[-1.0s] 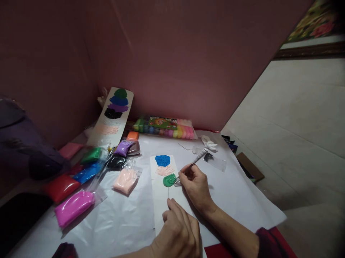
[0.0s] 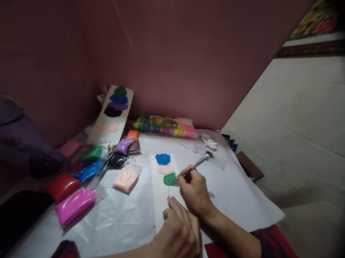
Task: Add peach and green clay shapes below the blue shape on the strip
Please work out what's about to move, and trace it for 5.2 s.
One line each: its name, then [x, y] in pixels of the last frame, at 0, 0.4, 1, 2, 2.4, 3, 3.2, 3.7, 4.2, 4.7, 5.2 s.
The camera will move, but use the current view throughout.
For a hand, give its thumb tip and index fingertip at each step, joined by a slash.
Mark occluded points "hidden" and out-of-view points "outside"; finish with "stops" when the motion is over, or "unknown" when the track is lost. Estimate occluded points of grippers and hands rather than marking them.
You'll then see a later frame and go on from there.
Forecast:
right hand: [180, 175]/[180, 176] [184, 172]/[184, 175] [181, 174]/[180, 175] [181, 174]/[181, 176] [185, 173]/[185, 173] [182, 174]/[182, 174] [184, 173]/[184, 174] [184, 170]/[185, 173] [185, 170]/[185, 172] [181, 174]/[182, 174] [184, 172]/[185, 174]

